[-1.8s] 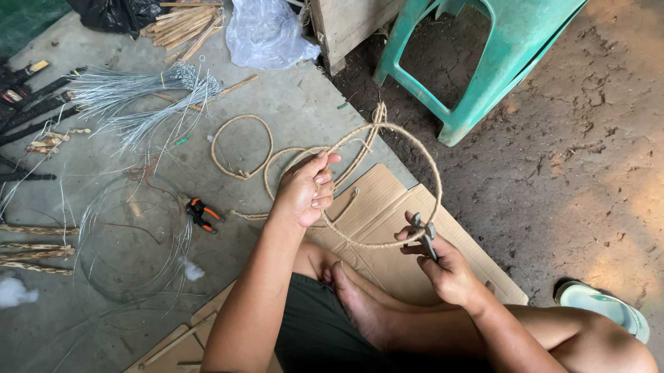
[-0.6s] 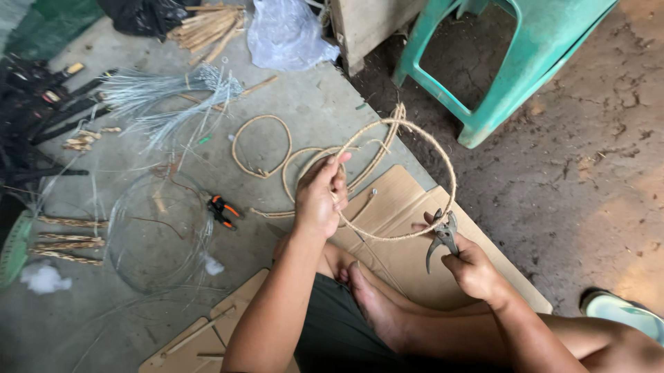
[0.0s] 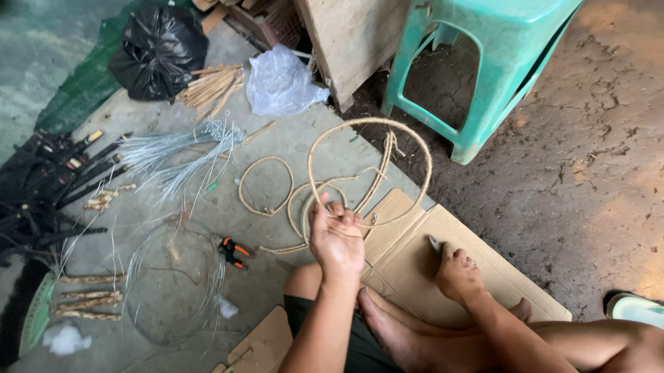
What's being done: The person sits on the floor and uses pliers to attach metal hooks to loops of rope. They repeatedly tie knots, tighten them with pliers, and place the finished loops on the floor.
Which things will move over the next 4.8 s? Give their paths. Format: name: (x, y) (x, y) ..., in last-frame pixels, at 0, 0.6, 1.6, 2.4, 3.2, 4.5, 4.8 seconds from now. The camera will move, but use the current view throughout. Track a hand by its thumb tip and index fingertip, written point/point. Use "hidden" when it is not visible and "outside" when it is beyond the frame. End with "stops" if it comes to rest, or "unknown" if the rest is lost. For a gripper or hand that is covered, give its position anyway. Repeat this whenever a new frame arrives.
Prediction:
rope loop with metal fastener: (369, 174) (432, 230) (431, 249) (414, 260) (450, 264) (407, 237) (417, 240)
left hand: (317, 206)/(324, 197) (363, 224)/(387, 222) (367, 224)/(386, 235) (370, 221)/(384, 231) (409, 264)/(420, 287) (365, 248)/(377, 273) (354, 242)/(375, 257)
right hand: (441, 264)/(447, 239) (488, 203)/(468, 203) (474, 210)/(457, 213) (446, 221)/(435, 223) (466, 218)/(458, 206) (445, 222)/(440, 215) (448, 214)/(442, 212)

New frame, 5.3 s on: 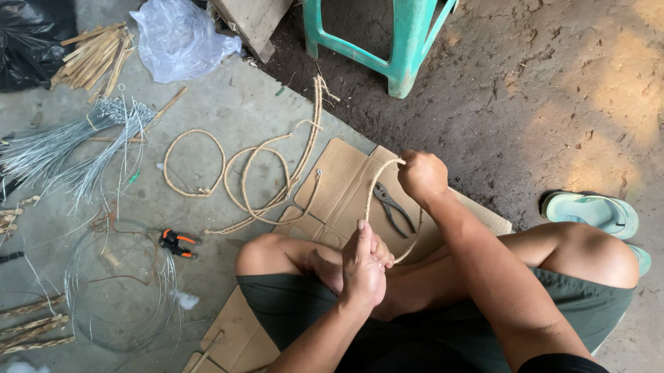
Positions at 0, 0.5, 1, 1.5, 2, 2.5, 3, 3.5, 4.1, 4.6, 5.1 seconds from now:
rope loop with metal fastener: (395, 210) (367, 208) (356, 201) (396, 199) (384, 198) (342, 184) (339, 184) (339, 183) (338, 183) (342, 191) (348, 200)
left hand: (359, 223)/(370, 248) (314, 206)/(328, 217) (304, 205)/(319, 225) (364, 230)/(382, 249) (344, 212)/(357, 232) (278, 177)/(292, 196) (273, 178)/(290, 198) (273, 181)/(290, 198) (273, 179)/(290, 196) (282, 175)/(304, 182) (292, 186)/(307, 194)
right hand: (403, 165)/(401, 162) (390, 176)/(382, 177) (388, 180)/(386, 165) (410, 146)/(413, 158) (394, 160)/(412, 138) (344, 241)/(364, 236) (341, 238)/(363, 236) (342, 238)/(363, 236) (342, 237)/(363, 237) (368, 215)/(370, 198) (399, 169)/(387, 180)

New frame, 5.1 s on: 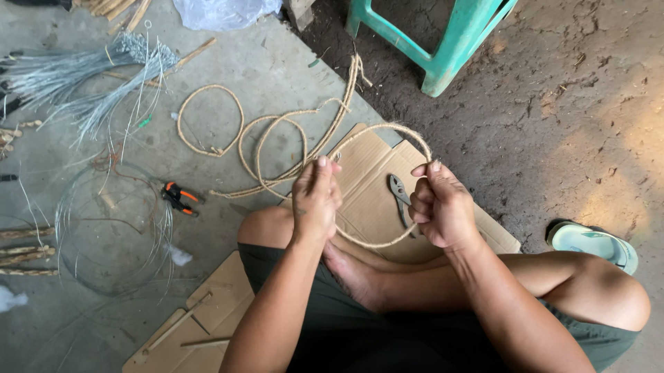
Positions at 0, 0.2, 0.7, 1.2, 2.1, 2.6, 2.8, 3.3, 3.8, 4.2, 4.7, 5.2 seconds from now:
rope loop with metal fastener: (378, 185) (368, 187) (407, 156) (388, 163) (394, 164) (390, 163) (408, 154) (396, 156) (399, 173) (403, 155) (401, 200) (391, 208)
left hand: (324, 159)/(336, 171) (314, 153)/(327, 169) (318, 160)/(346, 159) (307, 169)/(327, 179) (314, 168)/(334, 187) (309, 157)/(329, 176) (324, 158)/(348, 165) (325, 163)/(343, 183) (335, 152)/(345, 175) (339, 166)/(361, 163) (346, 179)/(358, 190) (343, 183)/(350, 201)
right hand: (437, 163)/(422, 173) (426, 172)/(412, 183) (482, 149)/(461, 162) (462, 171)/(437, 190) (476, 165)/(452, 191) (472, 174)/(446, 199) (486, 169)/(458, 193) (477, 152)/(461, 178) (470, 151)/(461, 177) (468, 168)/(447, 185) (452, 159)/(447, 179) (423, 184)/(427, 198)

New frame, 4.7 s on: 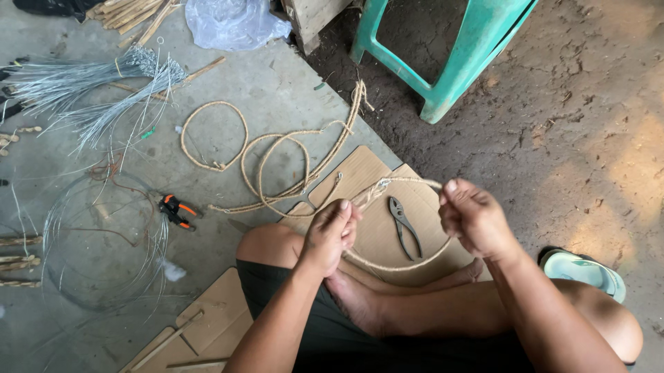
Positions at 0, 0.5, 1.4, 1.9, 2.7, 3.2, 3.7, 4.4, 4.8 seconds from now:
rope loop with metal fastener: (398, 223) (390, 226) (392, 241) (388, 240) (371, 221) (359, 225) (367, 225) (387, 191) (315, 162)
left hand: (346, 200)/(357, 211) (342, 204)/(348, 222) (355, 200)/(362, 217) (363, 203)/(373, 198) (334, 192)/(334, 205) (326, 192)/(327, 205) (328, 182)/(337, 190) (338, 167)/(353, 172) (262, 155)/(279, 153)
right hand: (447, 185)/(441, 204) (418, 208)/(422, 221) (420, 206)/(417, 221) (429, 195)/(410, 199) (424, 194)/(430, 226) (411, 207)/(420, 236) (428, 193)/(426, 219) (453, 176)/(446, 208) (436, 184)/(418, 187)

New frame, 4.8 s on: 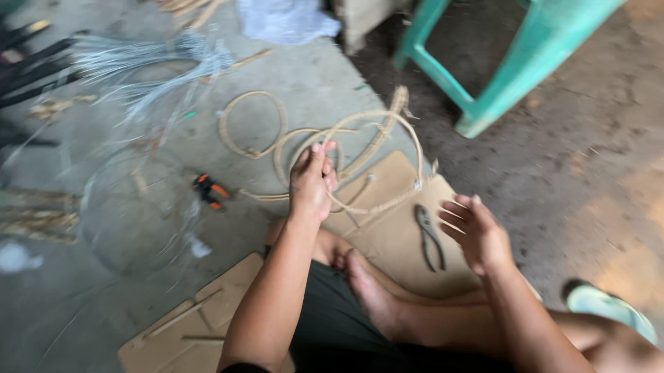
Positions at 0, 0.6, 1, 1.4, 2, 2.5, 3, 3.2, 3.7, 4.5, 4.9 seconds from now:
rope loop with metal fastener: (372, 162) (243, 123) (261, 126) stops
curved rope with metal hook: (332, 171) (332, 171) (332, 171) (351, 176) (362, 179) (407, 201) (409, 207) (408, 211) (406, 219) (403, 231) (402, 238)
left hand: (310, 145)/(326, 145) (219, 153)/(228, 145) (281, 143)/(275, 135) (363, 147)/(363, 141) (364, 133)/(377, 119) (418, 179)/(441, 163) (424, 187)/(449, 171) (424, 189)/(447, 174) (433, 187)/(431, 179) (412, 192)/(414, 190) (403, 196)/(404, 199)
right hand: (481, 201)/(459, 201) (446, 225)/(440, 228) (417, 235)/(417, 235) (396, 233)/(397, 241) (420, 188)/(406, 186) (443, 204)/(430, 208) (442, 207)/(434, 200) (442, 205)/(435, 196) (435, 198)/(437, 189) (418, 201)/(418, 197) (410, 203)/(413, 195)

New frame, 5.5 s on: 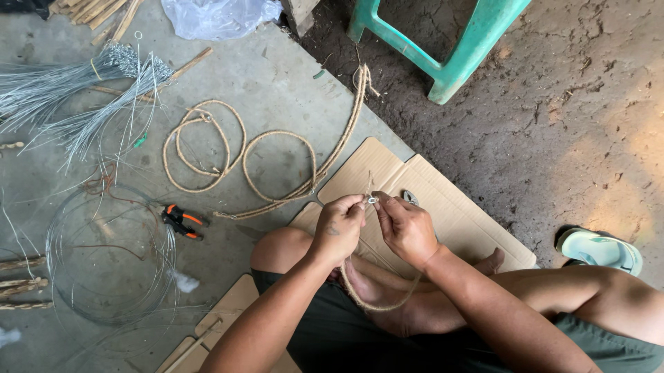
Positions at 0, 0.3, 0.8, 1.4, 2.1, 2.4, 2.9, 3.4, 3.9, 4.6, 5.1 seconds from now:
gray metal pliers: (413, 204) (415, 206) (418, 209) (420, 211) (354, 210) (352, 211) (347, 211) (345, 210) (348, 211) (344, 208) (406, 221)
curved rope with metal hook: (378, 256) (375, 248) (386, 184) (360, 179) (355, 192) (354, 196) (355, 200) (351, 198) (355, 203) (376, 218) (346, 183)
left hand: (363, 204)/(369, 201) (353, 190)/(359, 188) (386, 214)/(377, 181) (332, 192)/(335, 181) (331, 193)/(340, 194) (330, 193)/(340, 196) (334, 194)/(335, 200) (332, 194)/(336, 198) (339, 198)/(340, 204) (334, 195)/(336, 197) (329, 189)/(332, 178)
right hand: (377, 207)/(377, 197) (406, 198)/(399, 200) (395, 191)/(381, 196) (418, 234)/(436, 214) (366, 235)/(348, 212) (370, 229)/(351, 194) (364, 228)/(344, 198) (362, 228)/(343, 202) (359, 231)/(349, 226) (355, 223)/(351, 220) (424, 241)/(408, 225)

